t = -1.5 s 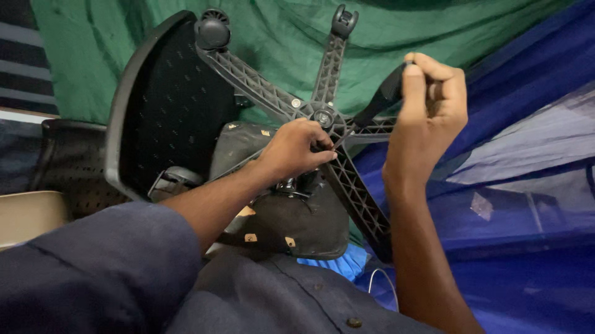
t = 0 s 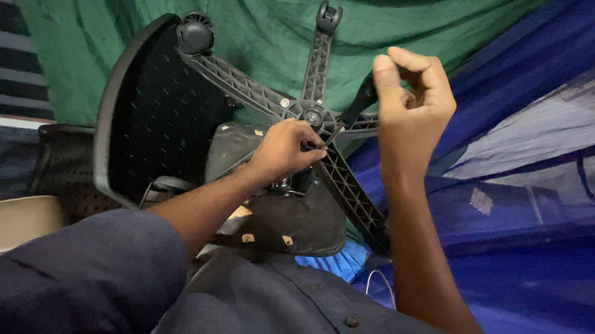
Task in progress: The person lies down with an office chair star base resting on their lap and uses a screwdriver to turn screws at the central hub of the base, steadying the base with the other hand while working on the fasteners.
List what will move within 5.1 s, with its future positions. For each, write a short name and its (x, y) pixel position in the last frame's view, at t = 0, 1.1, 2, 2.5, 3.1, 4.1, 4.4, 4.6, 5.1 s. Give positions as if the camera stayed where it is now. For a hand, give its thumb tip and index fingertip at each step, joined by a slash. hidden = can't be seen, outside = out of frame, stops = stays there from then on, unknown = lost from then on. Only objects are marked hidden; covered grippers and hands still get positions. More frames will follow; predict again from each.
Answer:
right hand: (382, 55)/(390, 50) (375, 59)/(381, 47) (382, 61)/(394, 61) (390, 61)/(393, 58) (388, 69)/(388, 55) (393, 73)/(392, 59) (383, 54)/(389, 48) (393, 68)/(393, 56) (392, 67)/(396, 63)

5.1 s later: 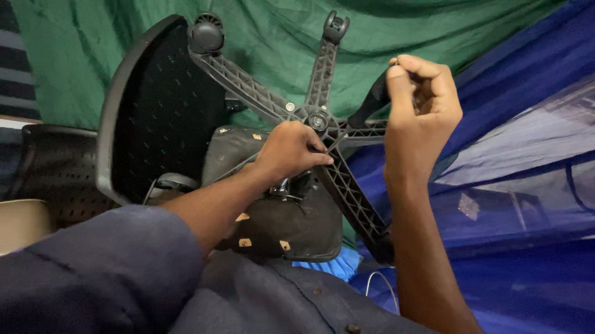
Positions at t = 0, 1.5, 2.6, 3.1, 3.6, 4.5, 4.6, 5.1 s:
left hand: (329, 163)/(324, 150) (325, 157)/(324, 150) (319, 159)/(325, 146) stops
right hand: (396, 75)/(400, 71) (385, 72)/(402, 68) (401, 68)/(421, 69) (389, 73)/(412, 68) (385, 78)/(407, 73) (397, 78)/(420, 73) (398, 79)/(419, 72) (393, 79)/(414, 76)

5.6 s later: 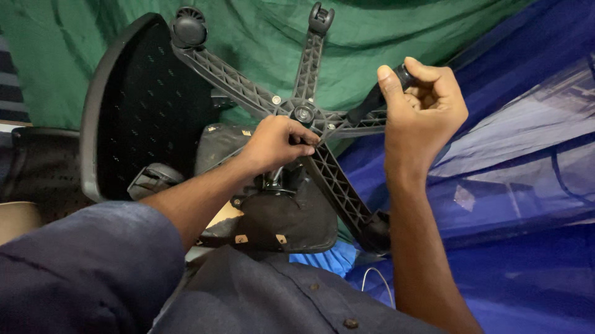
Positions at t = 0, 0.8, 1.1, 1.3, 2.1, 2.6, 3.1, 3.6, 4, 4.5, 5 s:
black-handled screwdriver: (368, 103) (368, 103) (363, 103) (356, 101) (353, 96) (353, 101) (356, 101) (355, 102) (352, 104) stops
left hand: (311, 152)/(317, 139) (312, 153)/(316, 139) (312, 154)/(315, 141) (314, 153)/(315, 143) (318, 156)/(314, 143) (315, 155)/(311, 142) (314, 158)/(307, 148) (314, 158)/(311, 148) (315, 158)/(310, 148) (316, 159)/(310, 148) (317, 163)/(310, 151)
right hand: (382, 70)/(403, 66) (382, 70)/(403, 67) (374, 69)/(395, 63) (367, 70)/(384, 61) (370, 64)/(382, 52) (372, 69)/(385, 63) (373, 63)/(386, 57) (370, 63)/(381, 54) (365, 69)/(381, 63) (364, 76)/(373, 68) (376, 75)/(381, 60)

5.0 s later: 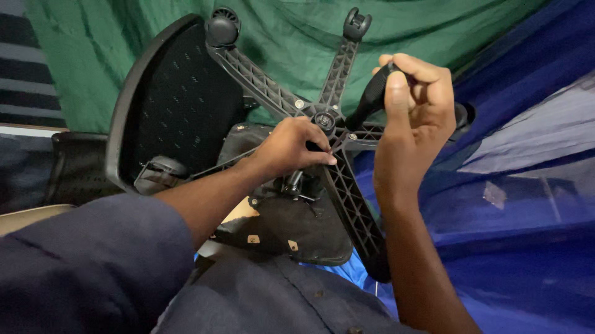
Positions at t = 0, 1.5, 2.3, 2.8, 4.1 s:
black-handled screwdriver: (366, 106) (376, 102) (378, 103) (378, 101) (373, 94)
left hand: (332, 165)/(325, 153) (329, 161)/(327, 150) (328, 158)/(330, 146) (326, 154)/(325, 144) (327, 159)/(327, 148)
right hand: (394, 76)/(400, 60) (404, 73)/(408, 57) (398, 67)/(415, 55) (397, 71)/(420, 59) (403, 68)/(407, 47)

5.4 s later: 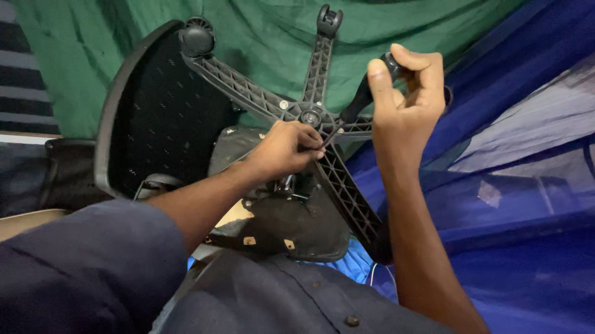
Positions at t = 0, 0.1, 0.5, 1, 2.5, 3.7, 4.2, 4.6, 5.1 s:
right hand: (375, 60)/(394, 49) (381, 72)/(391, 60) (384, 72)/(389, 59) (369, 76)/(380, 50) (395, 78)/(396, 61) (353, 84)/(371, 59) (360, 71)/(374, 59) (372, 66)/(386, 60) (370, 50)/(377, 44)

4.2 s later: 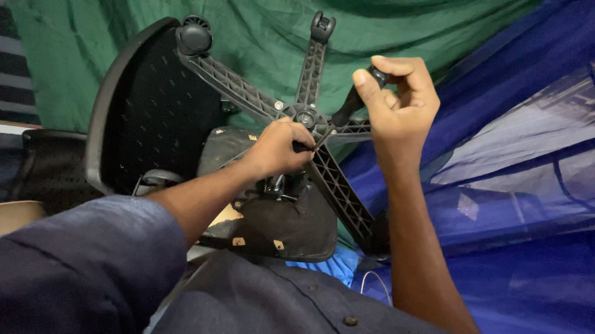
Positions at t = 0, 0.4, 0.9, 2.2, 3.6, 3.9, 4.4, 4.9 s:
right hand: (360, 76)/(375, 65) (372, 72)/(386, 67) (371, 56)/(378, 50) (359, 64)/(377, 61) (371, 79)/(385, 63) (374, 75)/(385, 61) (364, 79)/(385, 67) (370, 67)/(387, 68)

